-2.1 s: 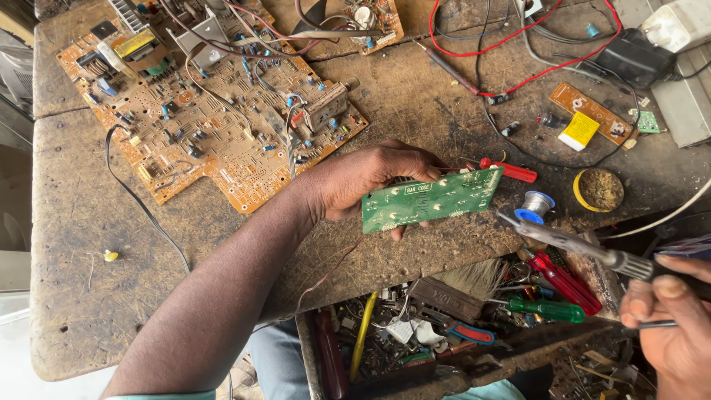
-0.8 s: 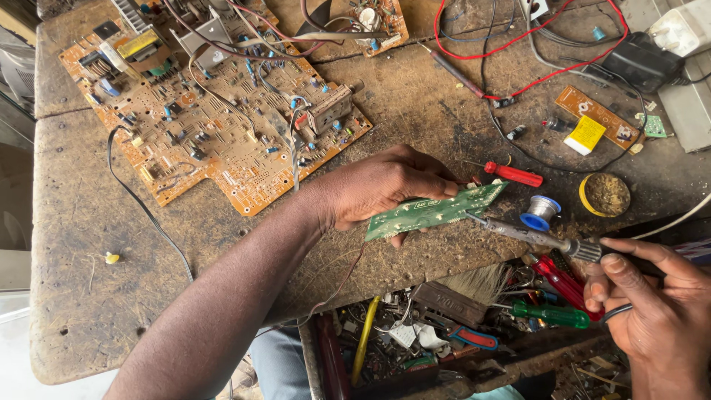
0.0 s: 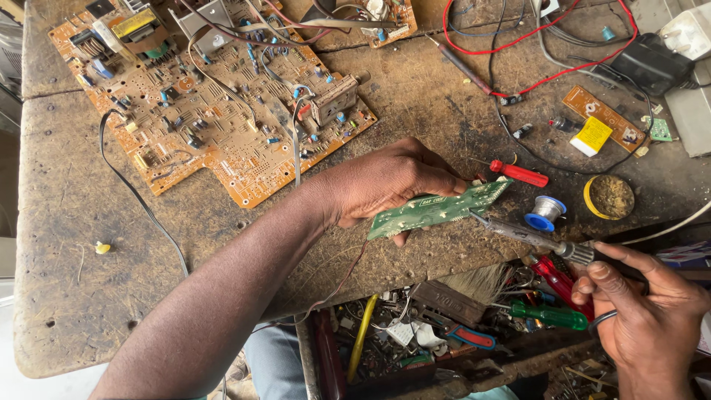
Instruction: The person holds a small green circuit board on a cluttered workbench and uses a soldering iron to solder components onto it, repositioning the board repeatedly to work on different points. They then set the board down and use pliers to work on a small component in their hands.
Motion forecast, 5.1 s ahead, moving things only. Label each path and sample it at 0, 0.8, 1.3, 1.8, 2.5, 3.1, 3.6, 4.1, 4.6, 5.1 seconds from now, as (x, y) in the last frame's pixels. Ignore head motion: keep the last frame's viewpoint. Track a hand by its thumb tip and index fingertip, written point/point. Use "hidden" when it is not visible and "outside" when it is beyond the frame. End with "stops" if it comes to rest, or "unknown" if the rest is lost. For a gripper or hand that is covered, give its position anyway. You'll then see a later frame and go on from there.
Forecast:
left hand: (462, 188)/(472, 196) (458, 215)/(483, 193) (435, 239)/(480, 193) (417, 243)/(466, 197) (415, 242)/(466, 192) (455, 197)/(466, 193) (454, 210)/(472, 193) (463, 193)/(459, 201) (470, 191)/(451, 213) (469, 192)/(451, 214)
right hand: (598, 269)/(600, 254) (605, 265)/(603, 251) (600, 268)/(598, 253) (598, 270)/(595, 256) (599, 280)/(594, 268) (605, 281)/(597, 268) (604, 282)/(598, 271) (603, 281)/(596, 270) (612, 278)/(614, 260) (617, 264)/(611, 248)

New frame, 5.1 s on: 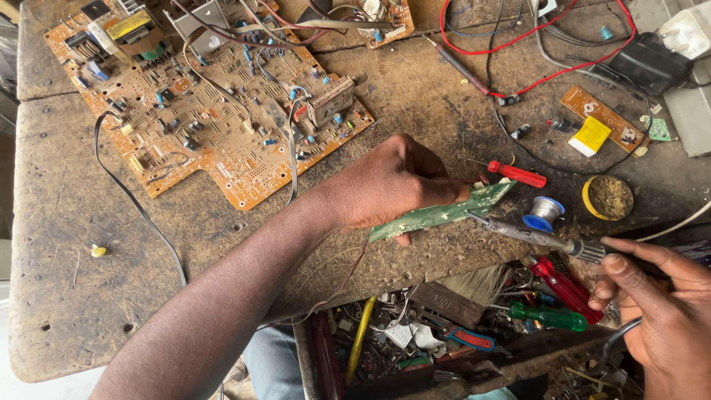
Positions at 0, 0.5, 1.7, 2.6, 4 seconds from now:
soldering iron: (574, 248) (574, 247) (564, 262) (568, 263) (580, 269)
right hand: (617, 264)/(611, 248) (612, 264)/(611, 248) (605, 282)/(597, 267) (609, 283)/(601, 273) (625, 296)/(639, 278)

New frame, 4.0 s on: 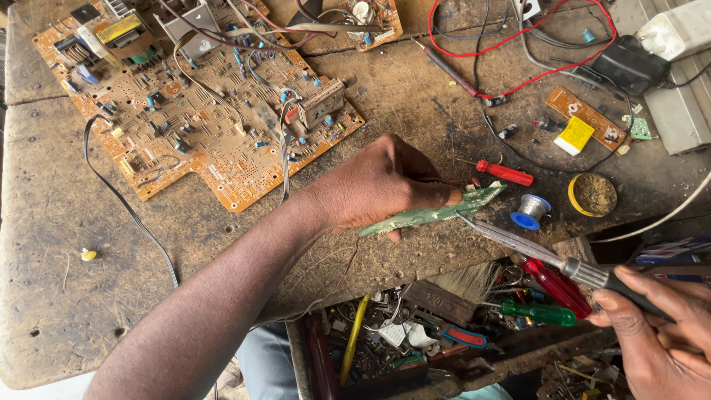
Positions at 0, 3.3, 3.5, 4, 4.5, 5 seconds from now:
small green circuit board: (433, 213) (426, 210) (420, 204) stops
soldering iron: (569, 267) (657, 233) (597, 277) (546, 269) (543, 268) (536, 273)
left hand: (457, 199)/(445, 212) (446, 213)/(474, 170) (440, 202)/(462, 175) (437, 183)/(455, 180) stops
right hand: (612, 292)/(625, 275) (675, 315)/(688, 303) (628, 313)/(639, 297) (568, 302)/(594, 287) (561, 301)/(587, 284) (550, 304)/(575, 295)

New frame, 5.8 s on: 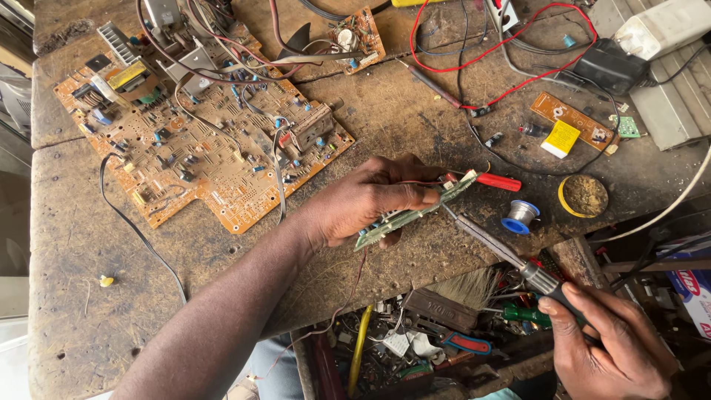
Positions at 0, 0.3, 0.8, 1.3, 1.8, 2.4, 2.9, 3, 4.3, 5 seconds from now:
small green circuit board: (416, 213) (419, 207) (386, 159) (383, 155) (419, 171) (448, 155) (455, 163) (454, 168) (455, 184) (432, 187)
soldering iron: (531, 272) (558, 272) (666, 237) outside (706, 179) outside stops
left hand: (434, 197)/(454, 181) (426, 188)/(450, 175) (380, 130)/(411, 122) (373, 130)/(405, 112) (418, 166)/(435, 119) (435, 200)/(447, 111) (438, 214)/(452, 118) (436, 220)/(461, 127) (434, 235)/(465, 149) (427, 192)/(453, 149)
right hand: (548, 298)/(571, 288) (577, 310)/(590, 285) outside outside (678, 192)/(693, 178) (459, 183)/(463, 170) (514, 150)/(522, 116) (511, 168)/(511, 132) (481, 179)/(499, 164) (476, 175)/(495, 137)

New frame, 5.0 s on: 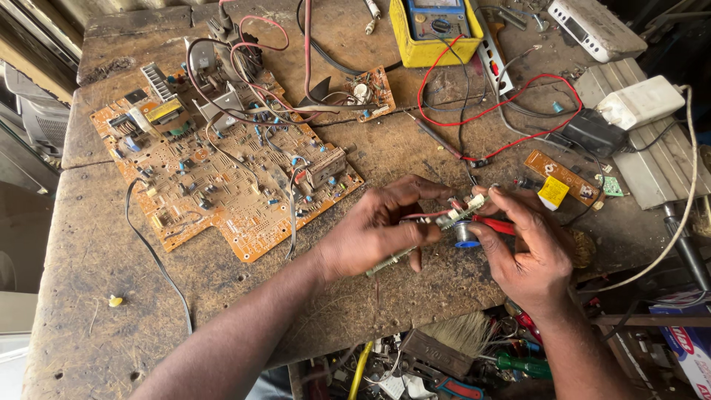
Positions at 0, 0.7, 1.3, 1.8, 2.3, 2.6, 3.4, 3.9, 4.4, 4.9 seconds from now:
small green circuit board: (433, 230) (405, 235) (405, 237) (417, 237) (417, 251) (421, 255) (421, 262) stops
soldering iron: (674, 228) (674, 228) (684, 245) (709, 252) (618, 322) (576, 300) (561, 292) (580, 269) (577, 259) (571, 271)
left hand: (429, 234)/(454, 196) (409, 219)/(440, 203) (416, 221)/(442, 213) (427, 217)/(452, 214) (428, 233)/(452, 230) (434, 239)/(454, 231) (443, 249)/(458, 235) (449, 251)/(463, 240) stops
right hand: (474, 221)/(492, 189) (562, 203)/(607, 177) (676, 274)/(701, 260) (703, 319)/(704, 303) (653, 342)/(649, 324) (625, 325)/(619, 315) (600, 311)/(599, 303) (630, 282)/(630, 260) (628, 267)/(624, 253) (616, 286)/(616, 267)

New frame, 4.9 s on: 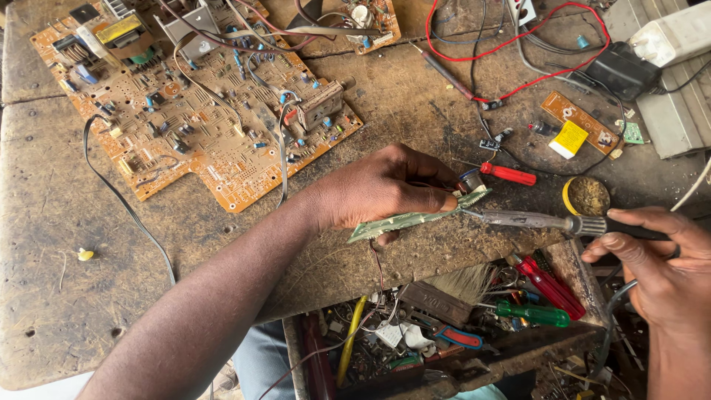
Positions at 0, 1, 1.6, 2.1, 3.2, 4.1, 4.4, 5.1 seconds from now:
soldering iron: (573, 224) (561, 232) (558, 237) (551, 257) (548, 258) (548, 251) (555, 240) (550, 239)
left hand: (449, 207)/(465, 196) (446, 214)/(464, 200) (447, 211)/(458, 199) (445, 205)/(444, 199) (447, 207)/(447, 202) stops
right hand: (614, 239)/(616, 221) (595, 247)/(595, 230) (591, 253)/(589, 238) (584, 278)/(581, 261) (581, 278)/(579, 262) (581, 271)/(580, 256) (588, 258)/(588, 242) (579, 256)/(576, 238)

